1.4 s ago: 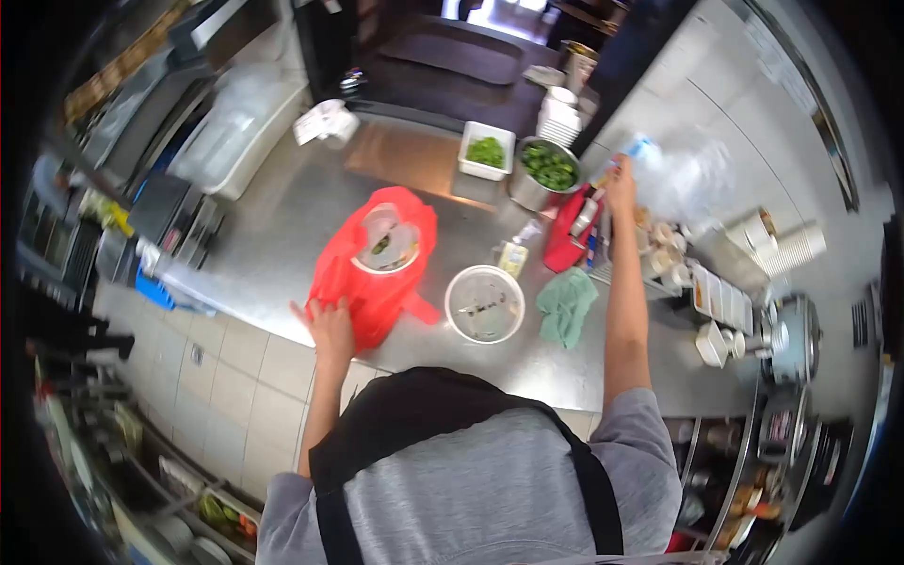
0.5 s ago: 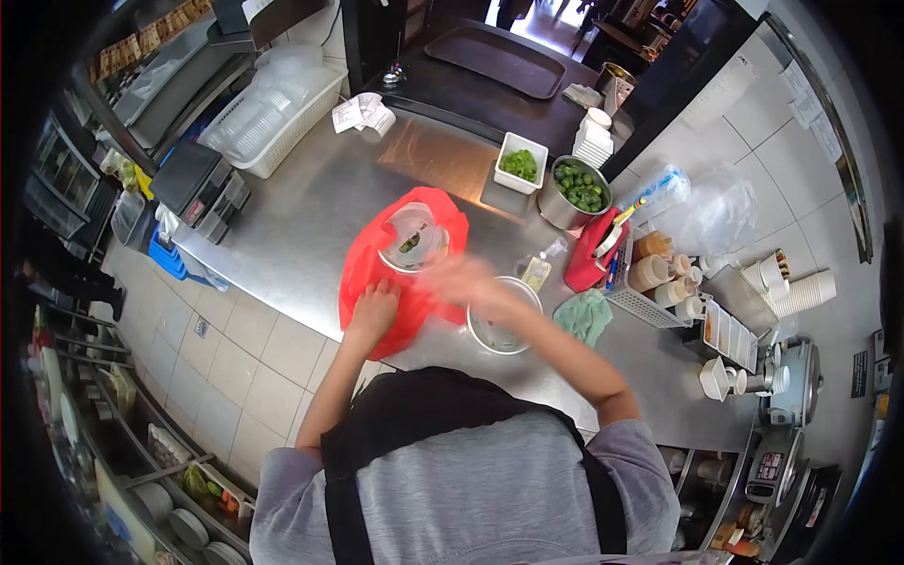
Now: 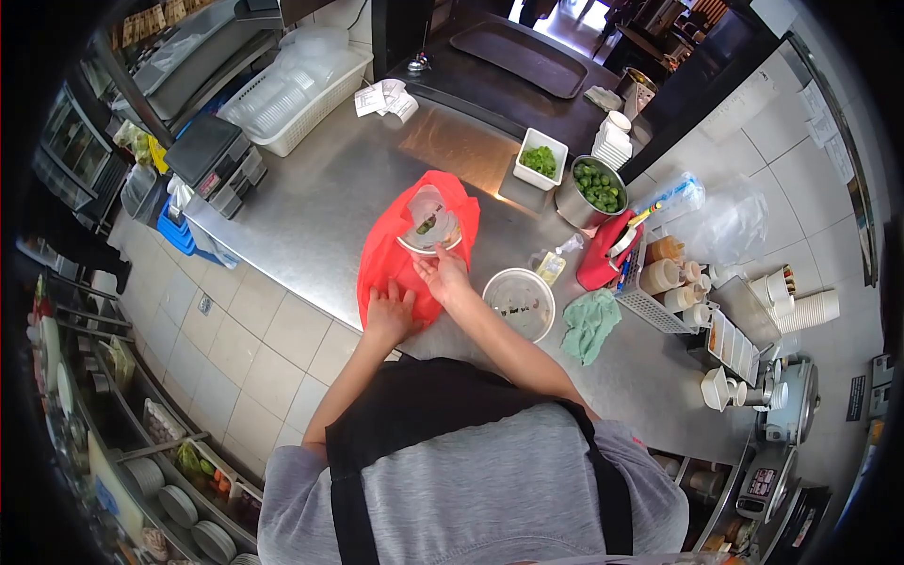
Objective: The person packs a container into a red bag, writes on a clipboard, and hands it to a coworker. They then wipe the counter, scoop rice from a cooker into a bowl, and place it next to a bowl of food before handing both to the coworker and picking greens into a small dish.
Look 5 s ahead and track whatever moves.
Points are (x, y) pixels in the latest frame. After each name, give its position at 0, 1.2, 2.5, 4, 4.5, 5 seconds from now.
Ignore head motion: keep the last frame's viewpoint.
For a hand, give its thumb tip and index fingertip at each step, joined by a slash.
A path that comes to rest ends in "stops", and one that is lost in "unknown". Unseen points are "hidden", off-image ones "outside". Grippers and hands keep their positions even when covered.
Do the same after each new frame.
red plastic bag: (414, 257) (412, 269) (411, 275) (435, 239) (473, 227) (432, 241)
white lidded food container: (518, 305) (517, 307) (420, 229) (428, 224) (462, 231) (446, 232)
small clear condiment packet: (552, 264) (552, 264) (519, 293) hidden hidden hidden
left hand: (424, 324)/(407, 293) (373, 302)/(363, 284) (375, 330)/(358, 290) (390, 244)/(356, 166) (407, 199)/(366, 128) (382, 244)/(345, 175)
right hand: (437, 242)/(432, 244) (540, 320)/(539, 327) (522, 298)/(522, 280) (468, 173)/(468, 178) (593, 171)/(591, 140) (813, 119)/(829, 132)

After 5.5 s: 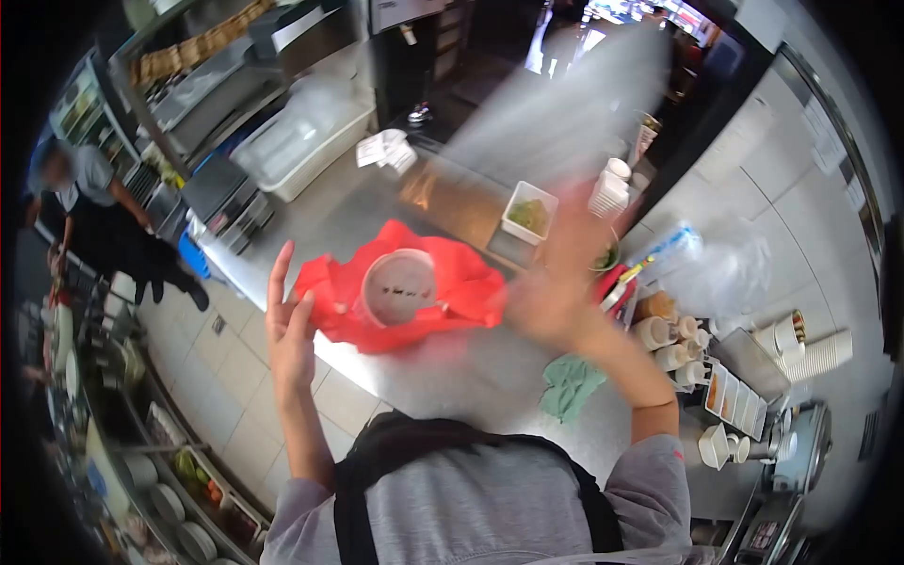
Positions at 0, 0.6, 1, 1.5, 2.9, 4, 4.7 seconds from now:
red plastic bag: (398, 290) (408, 304) (415, 208) (495, 117) (520, 67) stops
white paper order slip: hidden hidden hidden hidden (798, 300) (536, 340) (682, 302)
left hand: (310, 294)/(290, 251) (397, 264)/(395, 220) (435, 65)/(464, 59) (537, 44)/(533, 47) (795, 292)/(802, 289) (522, 347)/(540, 341) (578, 371)/(596, 354)
right hand: (554, 215)/(579, 165) (420, 294)/(417, 240) (600, 438)/(640, 431) (471, 558)/outside (645, 437)/(646, 426) (595, 334)/(598, 333) (704, 292)/(722, 280)

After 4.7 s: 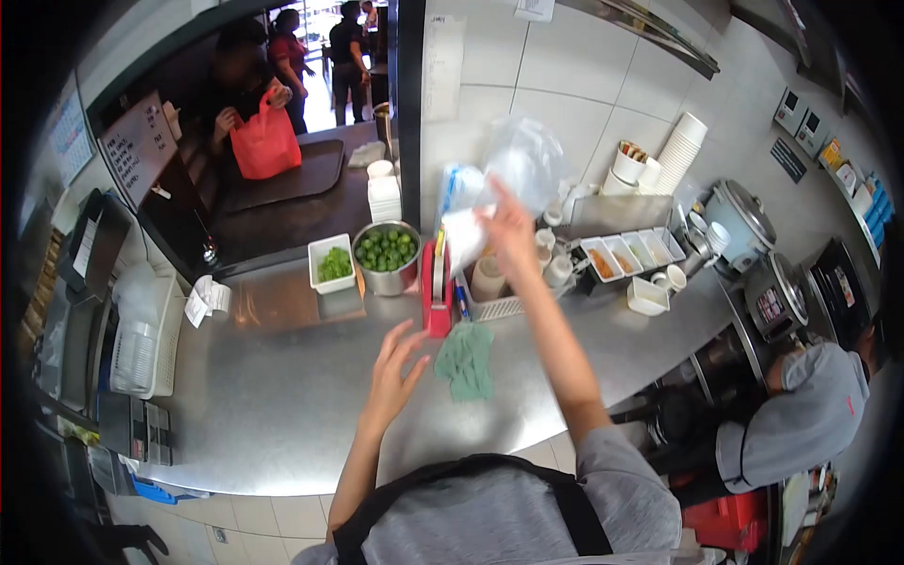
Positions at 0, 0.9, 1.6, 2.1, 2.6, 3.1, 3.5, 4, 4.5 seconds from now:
white board with handwritten list: (138, 147) (138, 147) (171, 84) (176, 73) (160, 68) (139, 98) (121, 153) (104, 307) (236, 436)
white marker pen: (154, 193) (154, 193) (155, 193) hidden hidden hidden (127, 239) (152, 286) (178, 326)
left hand: (425, 360)/(425, 337) (158, 261)/(147, 253) (131, 94)/(146, 90) (137, 85)/(148, 74) (124, 86)/(140, 73) (119, 109)/(133, 97) (86, 182)/(101, 167) (55, 336)/(62, 322) (231, 476)/(240, 467)
right hand: (477, 212)/(488, 188) (492, 42)/(499, 23) (484, 355)/(554, 313) outside (467, 482)/(531, 472) (451, 428)/(488, 400) (229, 309)/(234, 269) (190, 279)/(202, 269) (171, 339)/(179, 337)

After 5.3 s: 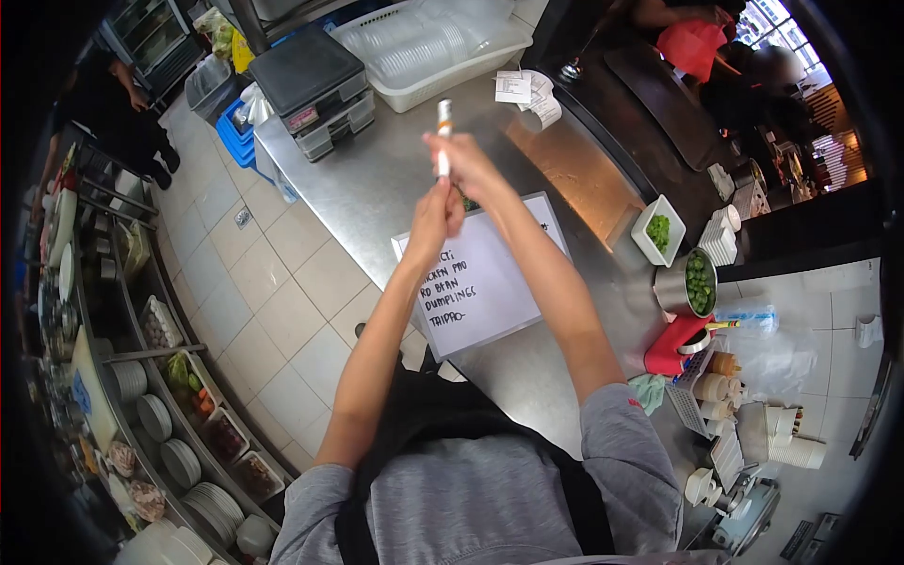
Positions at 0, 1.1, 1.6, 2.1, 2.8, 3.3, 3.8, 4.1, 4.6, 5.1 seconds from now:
white marker pen: (444, 138) (493, 205) (493, 203) (500, 202) (509, 200) (481, 142) (431, 260) (439, 224) (493, 312) (485, 330)
black marker cap: hidden (435, 373) (434, 373) (435, 373) (436, 372) (437, 370) (436, 365) (419, 200) (420, 175) (428, 177)
colorful rubber band chain: hidden (478, 188) (478, 188) (478, 188) (478, 188) (466, 191) (441, 207) (439, 215) (471, 241) (467, 253)
left hand: (447, 186)/(455, 220) (454, 369)/(438, 361) (454, 369)/(438, 361) (455, 369)/(439, 359) (455, 367)/(438, 358) (454, 366)/(440, 357) (448, 360)/(431, 351) (434, 219)/(416, 193) (444, 192)/(429, 185) (450, 204)/(432, 190)
right hand: (436, 126)/(445, 143) (459, 213)/(475, 216) (462, 209)/(477, 213) (468, 207)/(484, 213) (478, 203)/(492, 209) (451, 149)/(465, 151) (398, 283)/(418, 276) (406, 267)/(430, 255) (455, 319)/(474, 325) (449, 328)/(466, 335)

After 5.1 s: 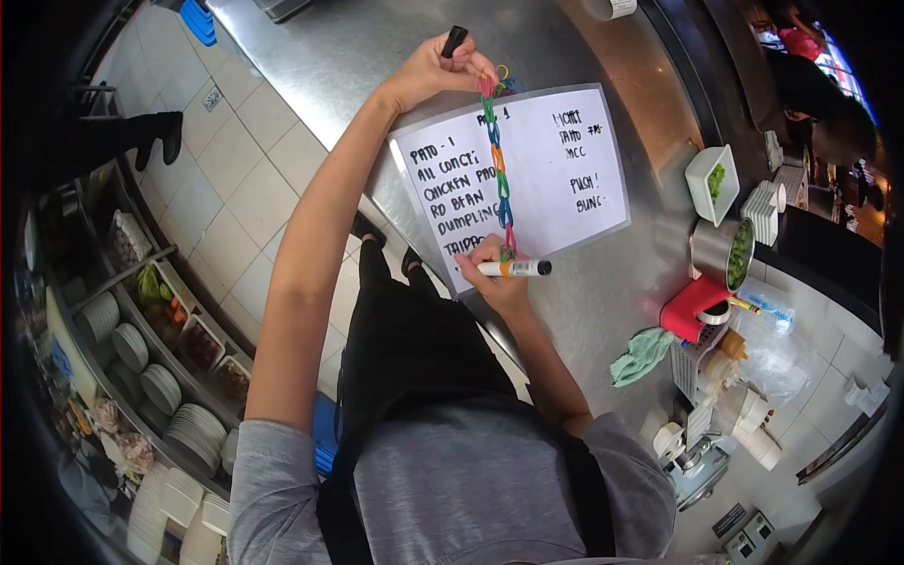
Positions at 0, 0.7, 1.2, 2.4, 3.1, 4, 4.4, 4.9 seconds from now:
white marker pen: (508, 268) (528, 259) (520, 261) (548, 250) (555, 248) (553, 253) (592, 197) (560, 119)
colorful rubber band chain: (497, 155) (508, 155) (497, 159) (515, 156) (516, 156) (514, 158) (526, 128) (515, 79)
right hand: (459, 259)/(482, 271) (474, 251)/(495, 266) (476, 250)/(496, 264) (499, 241)/(520, 258) (505, 237)/(525, 255) (511, 235)/(529, 253) (538, 180)/(557, 198) (508, 114)/(529, 125)

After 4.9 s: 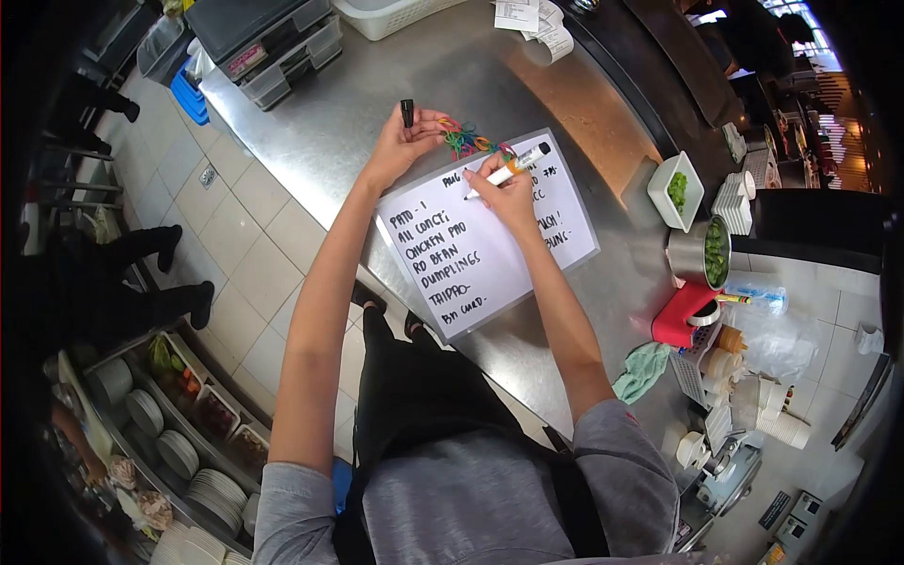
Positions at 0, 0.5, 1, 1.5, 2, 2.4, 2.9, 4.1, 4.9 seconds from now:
white marker pen: (511, 169) (508, 164) (515, 164) (521, 162) (526, 164) (524, 166) (537, 172) (439, 72) (518, 65)
colorful rubber band chain: (470, 141) (467, 140) (472, 140) (475, 141) (476, 140) (476, 140) (484, 140) (452, 144) (470, 111)
left hand: (438, 136)/(419, 121) (437, 136)/(420, 121) (439, 137)/(421, 123) (439, 138)/(422, 123) (438, 137)/(421, 124) (438, 139)/(421, 125) (439, 138)/(420, 125) (433, 121)/(434, 130) (396, 186)/(380, 153)
right hand: (466, 175)/(486, 180) (466, 171)/(485, 180) (472, 170)/(489, 178) (479, 167)/(494, 178) (485, 163)/(499, 176) (490, 162)/(503, 176) (500, 161)/(510, 177) (414, 69)/(424, 95) (527, 82)/(527, 84)

